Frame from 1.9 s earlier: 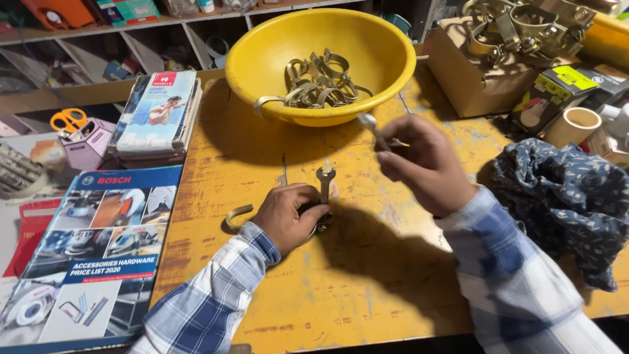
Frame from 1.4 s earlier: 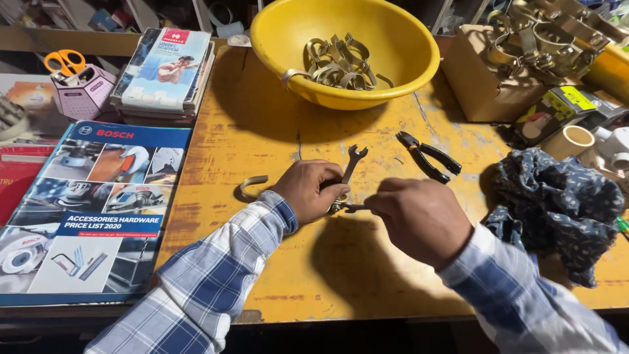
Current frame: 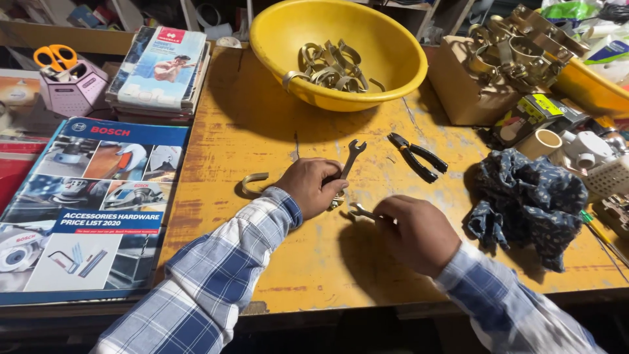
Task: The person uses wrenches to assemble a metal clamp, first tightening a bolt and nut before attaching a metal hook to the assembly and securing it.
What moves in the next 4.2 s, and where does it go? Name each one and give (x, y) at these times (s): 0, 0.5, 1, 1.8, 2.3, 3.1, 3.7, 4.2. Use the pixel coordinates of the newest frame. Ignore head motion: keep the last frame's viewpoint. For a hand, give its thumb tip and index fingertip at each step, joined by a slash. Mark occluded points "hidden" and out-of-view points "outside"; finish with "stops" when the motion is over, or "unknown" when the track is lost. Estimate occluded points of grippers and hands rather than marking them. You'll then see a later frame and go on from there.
larger steel open-end wrench: (347, 168) (390, 206) (393, 221) (393, 226) (393, 227) (420, 233) (418, 237) (418, 230)
smaller steel open-end wrench: (377, 217) (435, 312) (433, 268) (438, 275) (438, 274) (453, 274) (444, 291) (434, 273)
brass-colored ring clamp with hook: (270, 186) (307, 229) (314, 235) (318, 234) (316, 233) (339, 247) stops
small metal hex nut: (334, 204) (378, 245) (385, 254) (384, 257) (384, 256) (397, 263) (406, 268) (410, 267)
short brass-colored bolt: hidden (381, 241) (387, 250) (386, 253) (386, 252) hidden hidden hidden
left hand: (347, 184)/(341, 181) (388, 221)/(379, 219) (392, 234)/(383, 229) (392, 236)/(389, 230) (392, 238)/(389, 232) (417, 244)/(413, 238) stops
right hand: (383, 225)/(377, 219) (439, 321)/(435, 310) (435, 274)/(431, 259) (440, 282)/(434, 265) (441, 279)/(434, 262) (455, 278)/(451, 266) (439, 293)/(441, 282) (416, 275)/(421, 262)

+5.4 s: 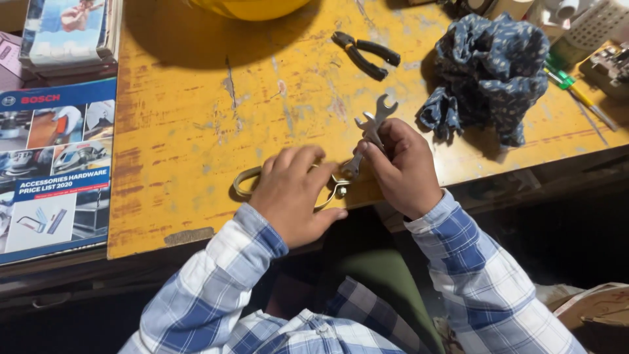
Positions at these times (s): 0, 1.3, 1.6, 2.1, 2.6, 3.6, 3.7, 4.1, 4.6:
larger steel open-end wrench: (370, 136) (331, 127) stops
smaller steel open-end wrench: (381, 148) (358, 116) stops
brass-colored ring clamp with hook: (319, 192) (271, 166) (270, 163) (261, 162) stops
small metal hex nut: (341, 191) (280, 147) (280, 145) (268, 144) (277, 146) (282, 153) (281, 148) (279, 152) (275, 144)
short brass-colored bolt: (342, 185) (278, 141) (278, 140) (268, 138) (276, 141) (281, 148) (281, 144) (279, 146) (265, 124)
left hand: (341, 207)/(335, 161) (275, 179)/(266, 139) (274, 182)/(268, 138) (272, 179)/(257, 137) (269, 182)/(265, 139) (270, 183)/(268, 137) (269, 184)/(269, 137) (269, 181)/(268, 136) (266, 174)/(264, 131)
right hand: (365, 145)/(370, 144) (286, 152)/(281, 157) (285, 155)/(282, 155) (291, 154)/(286, 151) (279, 157)/(283, 155) (283, 161)/(291, 158) (280, 158)/(275, 150) (278, 161)/(284, 161) (274, 154)/(283, 152)

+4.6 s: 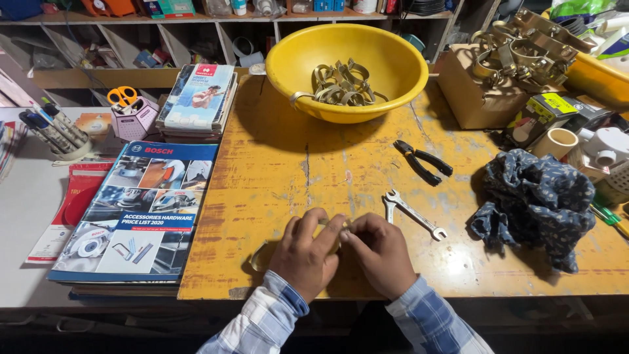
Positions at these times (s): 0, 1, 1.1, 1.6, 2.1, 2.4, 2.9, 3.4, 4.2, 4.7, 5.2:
brass-colored ring clamp with hook: (334, 242) (310, 187) (314, 189) (299, 179) (315, 195) (315, 198) (303, 179) (272, 177) (305, 186) (308, 194) (289, 176)
small metal hex nut: (346, 227) (322, 173) (324, 177) (352, 198) stops
short brass-colored bolt: (342, 211) (327, 174) (328, 178) (310, 166) (332, 185) (330, 183) (374, 171) hidden hidden (365, 183) (365, 183)
left hand: (332, 251)/(340, 215) (312, 201)/(318, 164) (313, 202)/(319, 165) (308, 186)/(305, 157) (322, 208)/(316, 175) (325, 213)/(317, 178) (330, 189)/(303, 154) (270, 159)/(263, 152) (301, 167)/(294, 166) (291, 157)/(298, 172) (258, 152)/(277, 167)
right hand: (344, 236)/(350, 235) (336, 174)/(330, 180) (333, 176)/(326, 181) (372, 166)/(374, 165) (330, 197)/(327, 176) (333, 190)/(329, 178) (367, 167)/(373, 167) (349, 203)/(348, 195) (320, 196)/(324, 194) (316, 203)/(321, 207) (413, 209)/(419, 200)

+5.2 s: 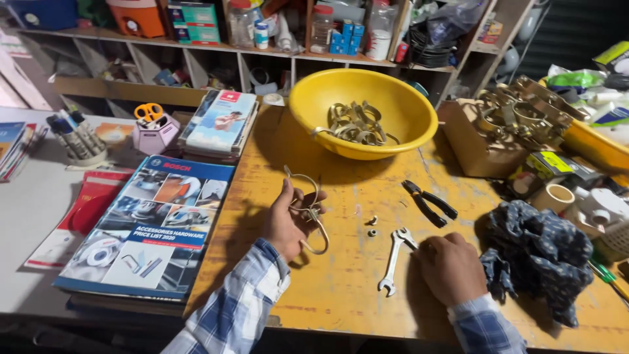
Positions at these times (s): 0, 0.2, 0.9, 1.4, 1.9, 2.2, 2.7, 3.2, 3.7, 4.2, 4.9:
smaller steel open-end wrench: (417, 249) (427, 241) (329, 244) (320, 248) (310, 248) (308, 247) (330, 248) (316, 243) (303, 247) (326, 243) (310, 237)
brass-colored ring clamp with hook: (308, 208) (307, 210) (314, 214) (305, 223) stops
left hand: (282, 182)/(297, 199) (274, 179)/(299, 196) (286, 184)/(307, 203) (287, 180)/(297, 182) (286, 176)/(300, 190) (284, 176)/(294, 190) (275, 176)/(286, 188) stops
right hand: (420, 253)/(426, 245) (425, 245)/(433, 246) (336, 252)/(333, 237) (328, 252)/(328, 245) (316, 252)/(323, 243) (310, 258)/(319, 246) (340, 259)/(336, 240) (331, 245)/(334, 249) (322, 258)/(319, 248) (341, 251)/(340, 245) (324, 239)/(329, 245)

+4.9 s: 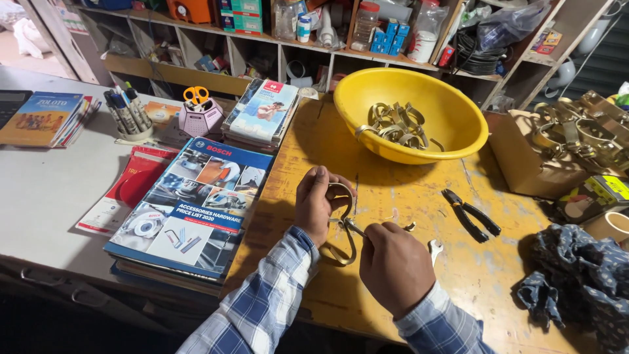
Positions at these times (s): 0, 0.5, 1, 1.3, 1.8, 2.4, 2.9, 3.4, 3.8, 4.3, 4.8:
smaller steel open-end wrench: (365, 235) (364, 246) (373, 238) (367, 233) (361, 241) (398, 230) (369, 223) (378, 211) (373, 216) stops
left hand: (320, 167)/(332, 180) (318, 168)/(329, 181) (316, 167)/(328, 180) (319, 168)/(331, 181) (309, 170)/(324, 181) (316, 167)/(331, 180) (327, 162)/(338, 177) (336, 161)/(348, 176) (336, 159)/(347, 174) stops
right hand: (366, 238)/(371, 245) (370, 258)/(374, 258) (376, 242)/(377, 241) (368, 233)/(376, 238) (363, 249)/(368, 248) (379, 228)/(380, 228) (350, 228)/(348, 230) (356, 221)/(358, 222) (354, 219)/(353, 230) stops

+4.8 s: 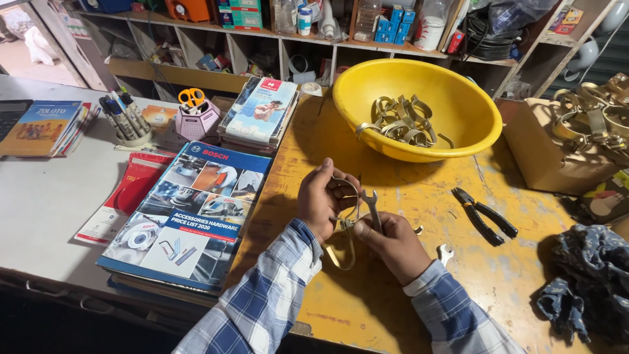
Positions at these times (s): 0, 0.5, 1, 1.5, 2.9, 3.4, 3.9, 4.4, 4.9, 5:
smaller steel open-end wrench: (376, 220) (375, 216) (375, 218) (377, 220) (407, 205) (416, 205) (419, 195) (420, 205) (419, 197) (419, 197)
brass-colored ring clamp with hook: (344, 219) (345, 220) (347, 221) (348, 223) (387, 209) (381, 209) (368, 193) (370, 194) (388, 204) (390, 205)
left hand: (328, 161)/(340, 176) (330, 163)/(343, 178) (328, 163)/(340, 177) (331, 164)/(343, 179) (388, 218)/(391, 217) (376, 197)/(384, 204) (364, 184)/(372, 191) (366, 186)/(381, 197) (384, 203)/(392, 216) (386, 203)/(394, 216)
right hand: (357, 227)/(354, 234) (354, 229)/(356, 228) (355, 232)/(353, 228) (356, 233)/(357, 231) (400, 211)/(395, 221) (392, 212)/(390, 210) (408, 200)/(406, 197) (421, 212)/(418, 202) (429, 200)/(424, 197) (424, 201)/(423, 199)

